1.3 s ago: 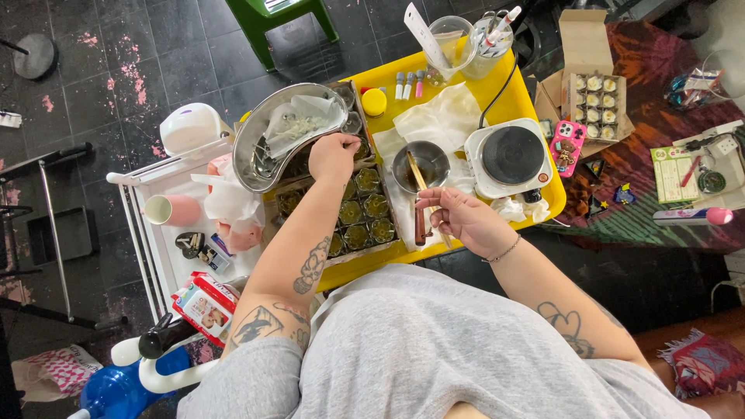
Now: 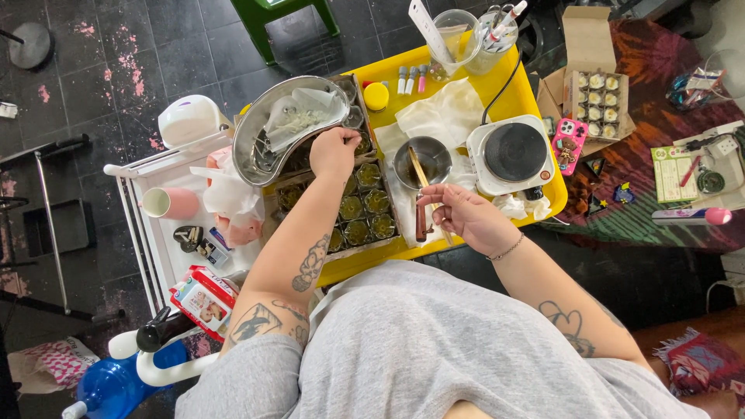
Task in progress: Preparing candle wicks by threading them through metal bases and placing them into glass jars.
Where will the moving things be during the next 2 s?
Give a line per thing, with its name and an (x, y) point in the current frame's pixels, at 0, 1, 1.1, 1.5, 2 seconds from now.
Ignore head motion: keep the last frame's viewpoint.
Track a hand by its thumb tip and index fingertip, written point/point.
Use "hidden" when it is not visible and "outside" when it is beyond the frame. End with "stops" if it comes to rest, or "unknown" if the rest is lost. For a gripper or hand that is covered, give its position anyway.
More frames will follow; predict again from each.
thin candle wick with metal base: (360, 141) (352, 158) stops
left hand: (359, 139)/(355, 137) (346, 212)/(345, 189) (329, 219)/(336, 200) (298, 267)/(315, 257) (275, 306)/(288, 296)
right hand: (449, 187)/(423, 193) (437, 194)/(421, 198) (428, 198)/(413, 203) (376, 238)/(363, 246) (312, 281)/(302, 270)

